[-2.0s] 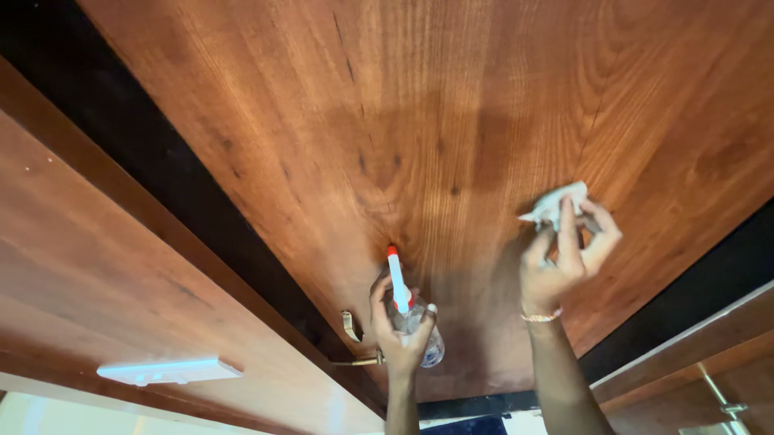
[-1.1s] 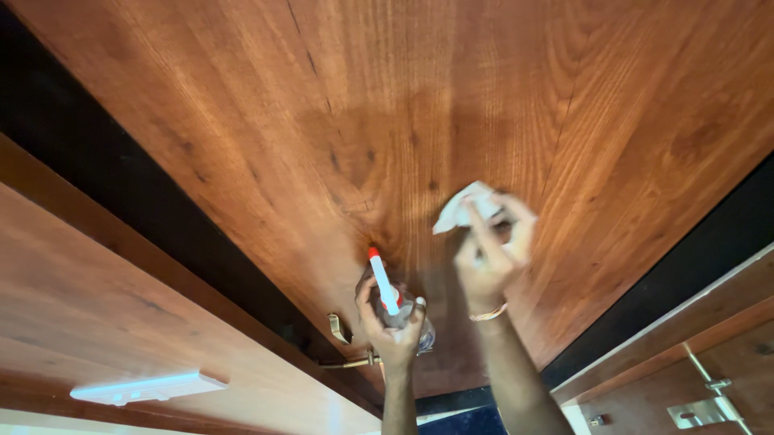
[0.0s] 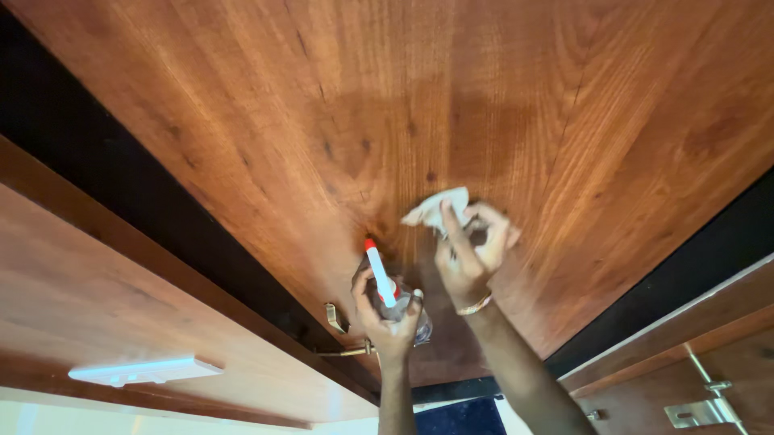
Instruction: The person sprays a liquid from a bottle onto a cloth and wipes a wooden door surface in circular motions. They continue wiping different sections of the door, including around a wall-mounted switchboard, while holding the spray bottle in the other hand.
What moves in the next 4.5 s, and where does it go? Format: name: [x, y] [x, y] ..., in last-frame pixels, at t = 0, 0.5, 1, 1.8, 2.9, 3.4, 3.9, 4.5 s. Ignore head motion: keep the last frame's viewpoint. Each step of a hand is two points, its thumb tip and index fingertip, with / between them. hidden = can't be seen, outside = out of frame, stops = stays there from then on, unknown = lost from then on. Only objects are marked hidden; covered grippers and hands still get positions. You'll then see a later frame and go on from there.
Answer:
clear spray bottle with white and red nozzle: [393, 303] [398, 301] [401, 300] [399, 299] [394, 307] [439, 317] [486, 284] [549, 264]
small white cloth: [439, 209] [547, 223] [544, 152] [435, 204] [511, 229] [480, 192] [502, 193] [490, 205]
left hand: [418, 292]/[375, 266] [421, 291]/[379, 267] [425, 290]/[381, 266] [422, 291]/[381, 264] [417, 302]/[378, 270] [466, 326]/[450, 266] [515, 292]/[500, 229] [518, 262]/[485, 214]
right hand: [453, 226]/[447, 203] [537, 229]/[554, 212] [538, 177]/[553, 148] [451, 229]/[437, 207] [498, 244]/[505, 222] [478, 229]/[492, 195] [517, 279]/[522, 229] [520, 301]/[558, 245]

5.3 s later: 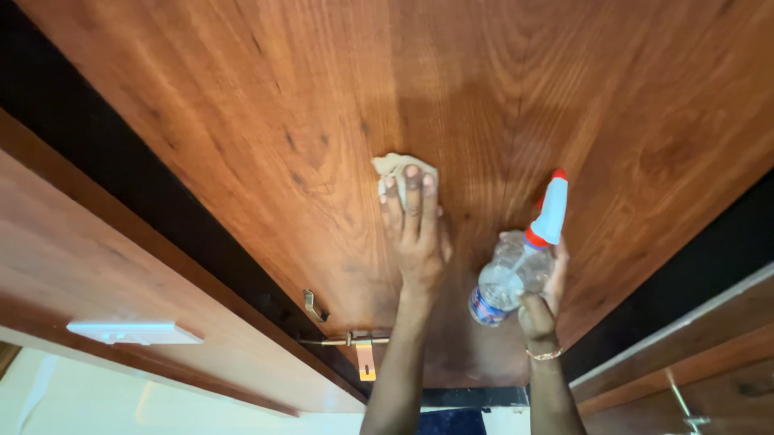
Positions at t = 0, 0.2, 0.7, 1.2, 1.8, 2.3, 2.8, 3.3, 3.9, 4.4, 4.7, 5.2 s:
clear spray bottle with white and red nozzle: [522, 257] [522, 256] [508, 251] [495, 268] [504, 279] [483, 297] [469, 293] [451, 289] [462, 280] [475, 290] [470, 294] [462, 295]
small white cloth: [405, 174] [420, 196] [414, 169] [379, 206] [369, 221] [399, 231] [395, 213] [402, 195] [401, 194] [399, 198] [406, 183] [425, 171]
left hand: [434, 213]/[427, 184] [442, 229]/[441, 202] [433, 206]/[435, 179] [396, 239]/[397, 213] [388, 250]/[385, 222] [407, 264]/[414, 230] [409, 252]/[411, 214] [413, 239]/[419, 208] [410, 234]/[420, 203] [410, 238]/[418, 203] [413, 225]/[424, 195] [430, 220]/[442, 189]
right hand: [512, 284]/[550, 224] [511, 280]/[562, 225] [481, 258]/[525, 225] [481, 265]/[514, 221] [493, 283]/[522, 225] [477, 293]/[497, 233] [456, 281]/[500, 227] [439, 272]/[454, 252] [447, 269]/[463, 253] [463, 280]/[480, 266] [458, 288]/[476, 275] [449, 286]/[466, 269]

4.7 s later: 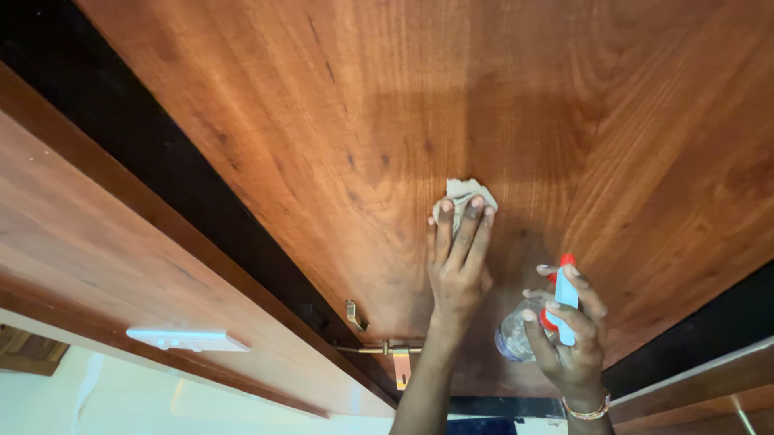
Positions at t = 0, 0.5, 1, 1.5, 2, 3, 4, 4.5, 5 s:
clear spray bottle with white and red nozzle: [541, 320] [531, 321] [533, 319] [537, 318] [547, 324] [517, 317] [532, 332] [537, 328] [540, 330]
small white cloth: [466, 199] [487, 188] [447, 193] [439, 206] [445, 240] [435, 196] [379, 192] [418, 225] [493, 219]
left hand: [472, 243]/[487, 213] [490, 239]/[507, 207] [453, 240]/[468, 208] [450, 246]/[460, 213] [456, 274]/[465, 242] [452, 242]/[456, 204] [415, 244]/[402, 199] [433, 271]/[438, 228] [496, 257]/[509, 232]
right hand: [524, 312]/[549, 301] [514, 310]/[536, 294] [515, 307]/[537, 294] [518, 308]/[540, 295] [529, 308]/[553, 293] [498, 304]/[517, 283] [512, 314]/[529, 297] [519, 310]/[537, 292] [521, 311]/[539, 291]

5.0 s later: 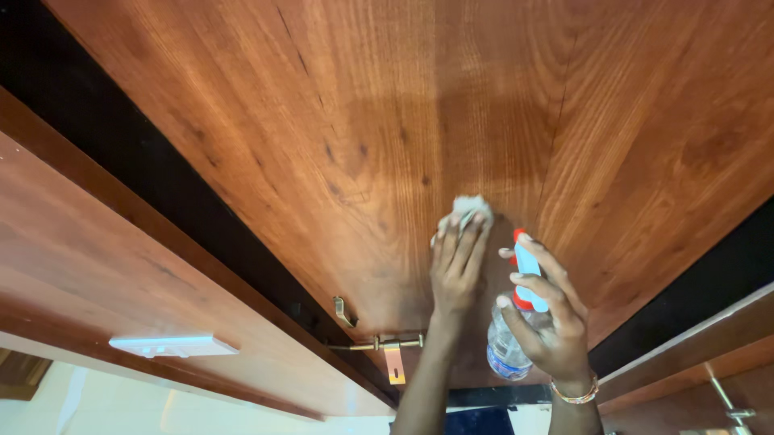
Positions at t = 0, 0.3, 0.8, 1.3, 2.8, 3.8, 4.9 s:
clear spray bottle with white and red nozzle: [518, 313] [517, 311] [515, 318] [503, 325] [506, 315] [510, 316] [516, 312]
small white cloth: [468, 213] [334, 215] [456, 217] [428, 158] [437, 238] [297, 205] [461, 222]
left hand: [473, 249]/[484, 224] [366, 249]/[354, 219] [458, 259]/[469, 229] [434, 227]/[441, 194] [435, 272]/[444, 247] [329, 248]/[319, 213] [463, 261]/[480, 230]
right hand: [499, 297]/[514, 275] [498, 299]/[512, 278] [497, 303]/[511, 282] [487, 310]/[499, 287] [490, 298]/[504, 279] [492, 296]/[508, 275] [503, 295]/[519, 273]

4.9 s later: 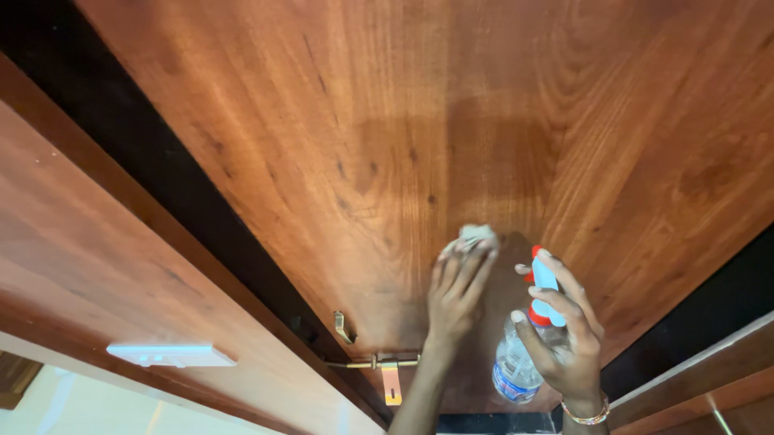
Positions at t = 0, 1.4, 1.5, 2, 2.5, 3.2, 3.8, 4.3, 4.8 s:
clear spray bottle with white and red nozzle: [530, 331] [558, 334] [565, 333] [589, 336] [532, 352] [446, 363] [409, 377] [407, 381] [456, 372]
small white cloth: [473, 240] [445, 247] [416, 227] [470, 260] [428, 218] [388, 206] [287, 199] [324, 260] [424, 214]
left hand: [474, 279]/[491, 249] [453, 282]/[468, 254] [434, 262]/[438, 234] [482, 292]/[492, 261] [444, 262]/[453, 231] [401, 259]/[407, 222] [316, 239]/[312, 209] [336, 291]/[341, 264] [425, 259]/[438, 227]
right hand: [515, 313]/[533, 293] [538, 317]/[556, 294] [543, 318]/[561, 294] [565, 325]/[585, 301] [513, 341]/[527, 319] [436, 349]/[446, 327] [398, 360]/[404, 338] [398, 359]/[401, 340] [442, 349]/[450, 330]

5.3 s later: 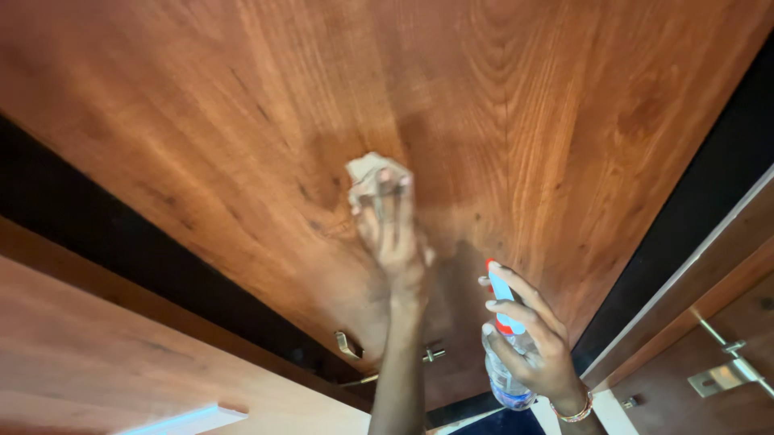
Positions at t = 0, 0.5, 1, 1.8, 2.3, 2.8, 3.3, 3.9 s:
clear spray bottle with white and red nozzle: [508, 340] [565, 310] [594, 297] [622, 299] [680, 282] [734, 270] [761, 268] [640, 302]
small white cloth: [376, 178] [421, 209] [466, 228] [487, 195] [570, 118] [539, 143] [679, 142] [434, 231]
left hand: [408, 224]/[405, 187] [445, 242]/[446, 208] [486, 257]/[493, 226] [494, 231]/[507, 201] [578, 166]/[595, 131] [567, 179]/[572, 146] [674, 194]/[688, 161] [462, 249]/[457, 232]
right hand: [486, 326]/[493, 304] [541, 297]/[553, 273] [570, 286]/[582, 259] [598, 289]/[619, 261] [653, 272]/[676, 245] [701, 261]/[742, 216] [731, 258]/outside [622, 287]/[618, 243]

